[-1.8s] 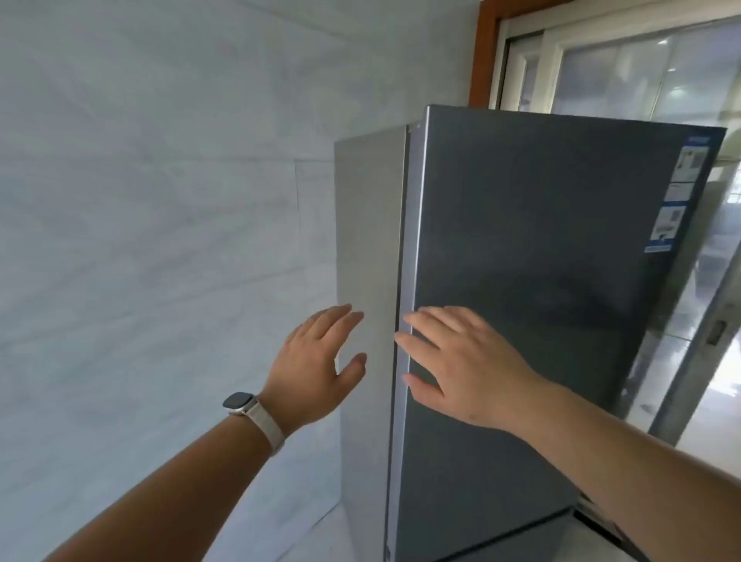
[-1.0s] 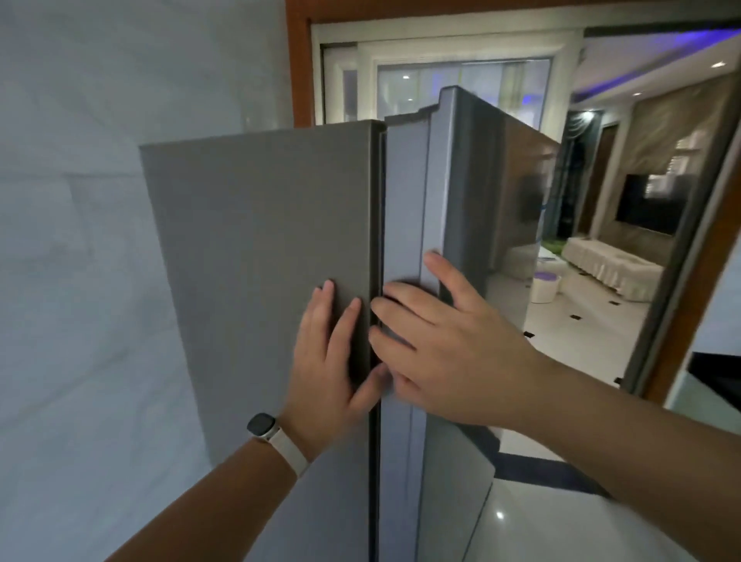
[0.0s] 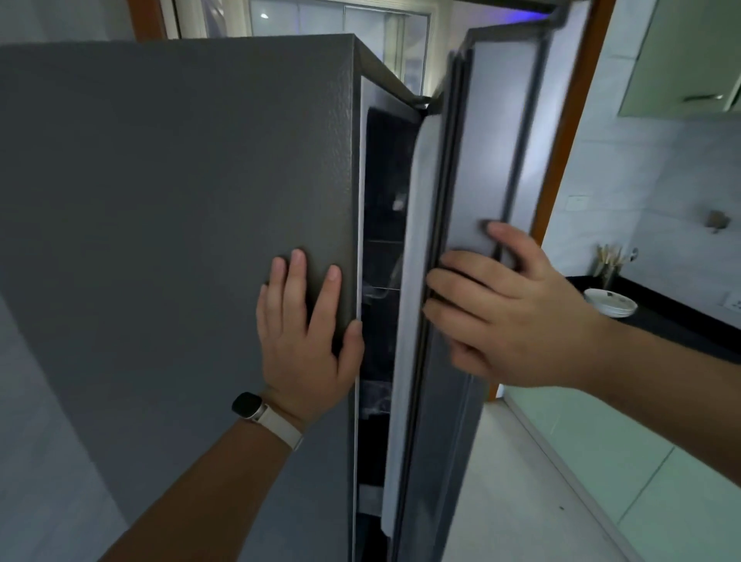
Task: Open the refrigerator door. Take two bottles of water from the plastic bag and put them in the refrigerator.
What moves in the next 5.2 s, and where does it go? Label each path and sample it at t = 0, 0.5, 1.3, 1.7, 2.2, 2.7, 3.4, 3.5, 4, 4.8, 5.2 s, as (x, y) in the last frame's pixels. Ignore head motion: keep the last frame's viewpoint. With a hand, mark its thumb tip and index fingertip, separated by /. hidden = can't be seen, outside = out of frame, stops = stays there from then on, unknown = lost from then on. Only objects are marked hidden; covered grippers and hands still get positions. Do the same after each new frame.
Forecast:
gray refrigerator door: (463, 301) (524, 326) (602, 278) (599, 275) (536, 254) (505, 241) (504, 228) (511, 229) (576, 246) hidden hidden
left hand: (350, 311)/(327, 261) (472, 307)/(478, 248) (684, 280)/(683, 235) (669, 269)/(686, 223) (644, 239)/(656, 211) (601, 219)/(610, 199) (600, 221)/(601, 209) (606, 235)/(608, 223) (687, 323)/(688, 314) outside unknown
right hand: (450, 316)/(436, 291) (576, 333)/(568, 306) (712, 327)/(696, 290) (696, 330)/(681, 300) (630, 337)/(617, 309) (593, 307)/(588, 287) (582, 288)/(576, 268) (593, 287)/(588, 268) (735, 340)/outside outside unknown

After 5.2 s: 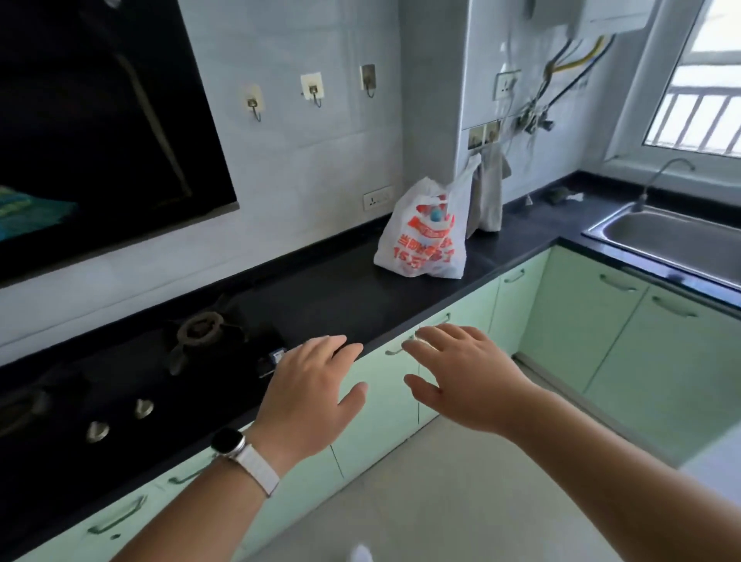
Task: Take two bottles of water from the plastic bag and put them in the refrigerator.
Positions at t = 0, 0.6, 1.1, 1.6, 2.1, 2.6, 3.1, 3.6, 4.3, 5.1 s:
white plastic bag with red print: (426, 232) (426, 232) (426, 232) (426, 232) (433, 242) (429, 244) (432, 245) (433, 245) (432, 266) (434, 262)
left hand: (360, 383)/(352, 353) (398, 264)/(396, 253) (413, 234)/(415, 224) (429, 208)/(429, 197) (421, 212)/(418, 209) (401, 204)/(400, 207) (392, 207)/(392, 205) (380, 219)/(384, 216) (384, 263)/(387, 265) (409, 249)/(402, 239)
right hand: (406, 374)/(403, 341) (433, 259)/(438, 249) (435, 226)/(440, 217) (446, 199)/(445, 196) (452, 211)/(445, 208) (450, 222)/(449, 229) (451, 227)/(452, 232) (456, 236)/(458, 242) (460, 261)/(456, 265) (445, 239)/(450, 229)

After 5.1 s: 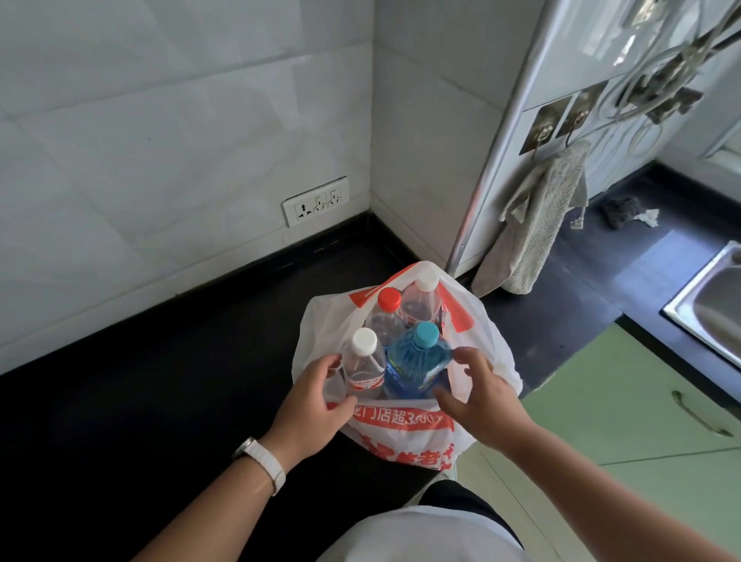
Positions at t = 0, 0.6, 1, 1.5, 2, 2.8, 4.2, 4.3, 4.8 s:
clear bottle with white cap and red label: (364, 366) (362, 365) (361, 365) (367, 389) (345, 484) hidden hidden hidden hidden
large blue bottle: (417, 363) (423, 360) (432, 358) (442, 358) (452, 376) outside hidden hidden hidden
left hand: (355, 395)/(344, 356) (386, 383)/(367, 342) (399, 371)/(368, 343) (409, 386)/(361, 364) (392, 474)/(326, 470) unknown
right hand: (436, 389)/(448, 353) (428, 388)/(418, 324) (439, 392)/(417, 328) (445, 399)/(422, 336) (450, 410)/(424, 345) outside unknown

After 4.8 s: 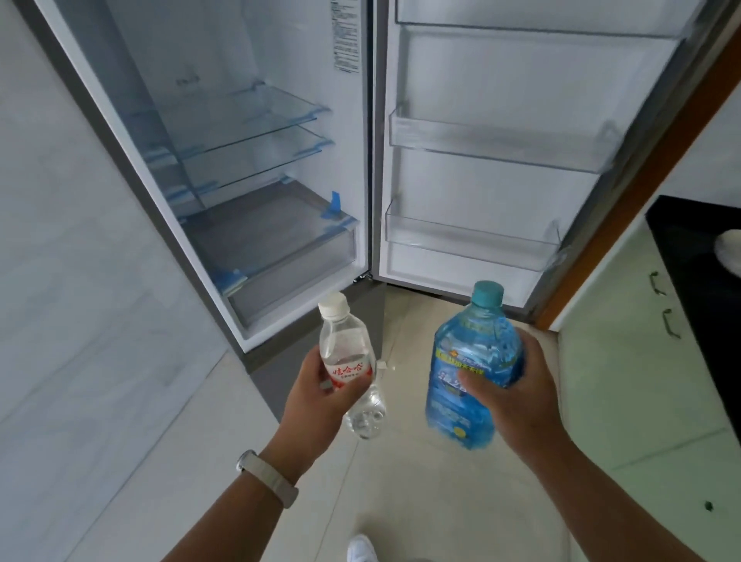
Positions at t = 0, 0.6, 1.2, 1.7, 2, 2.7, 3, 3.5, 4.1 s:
clear bottle with white cap and red label: (351, 369) (260, 285) (257, 134) (189, 56) (178, 53) (168, 53) (156, 54) (142, 50) (145, 55)
large blue bottle: (472, 369) (348, 248) (320, 111) (258, 53) (238, 55) (217, 62) (199, 54) (185, 48) (188, 54)
left hand: (368, 378)/(349, 351) (283, 301)/(266, 286) (271, 161)/(248, 152) (200, 76)/(174, 65) (192, 68)/(166, 55) (196, 103)/(172, 83) (183, 96)/(156, 80) (172, 93)/(137, 77) (191, 112)/(156, 99)
right hand: (459, 380)/(489, 333) (350, 264)/(366, 232) (319, 134)/(324, 111) (247, 72)/(258, 42) (226, 72)/(239, 43) (215, 98)/(232, 84) (196, 91)/(217, 80) (185, 89)/(205, 76) (215, 110)/(220, 95)

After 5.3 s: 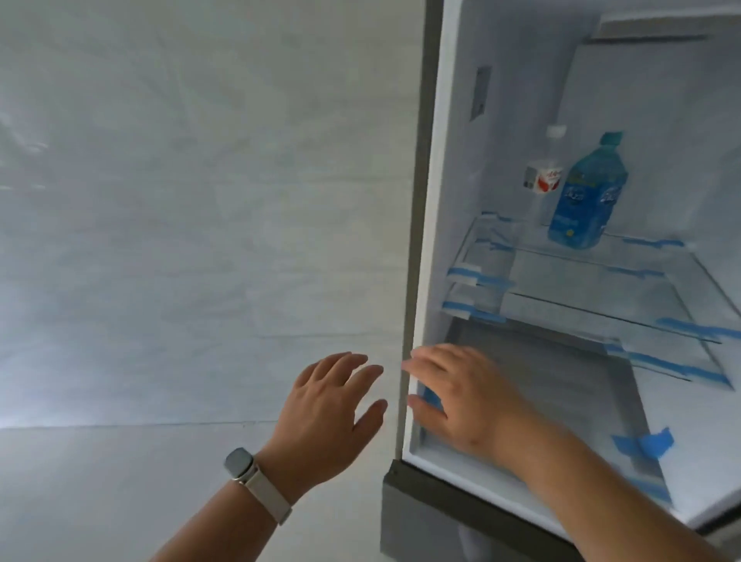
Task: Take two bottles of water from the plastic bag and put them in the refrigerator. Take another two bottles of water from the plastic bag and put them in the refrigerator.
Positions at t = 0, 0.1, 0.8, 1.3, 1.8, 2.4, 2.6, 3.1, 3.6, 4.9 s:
left hand: (380, 402)/(375, 374) (310, 435)/(308, 400) outside unknown
right hand: (408, 395)/(403, 366) (353, 424)/(356, 397) outside unknown

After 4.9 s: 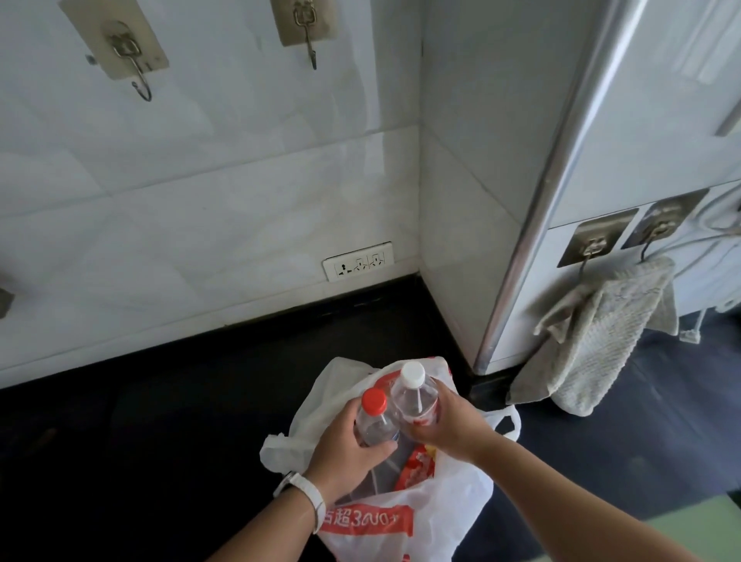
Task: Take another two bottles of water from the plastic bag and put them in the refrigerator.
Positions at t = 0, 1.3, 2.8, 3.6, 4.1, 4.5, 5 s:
clear bottle with red cap: (375, 424) (174, 553) hidden hidden hidden hidden hidden
ribbed clear bottle with white cap and red-white label: (416, 401) (255, 494) hidden hidden hidden hidden hidden
left hand: (401, 443)/(386, 401) (191, 558)/(181, 515) unknown
right hand: (397, 432)/(408, 387) (232, 535)/(247, 474) unknown

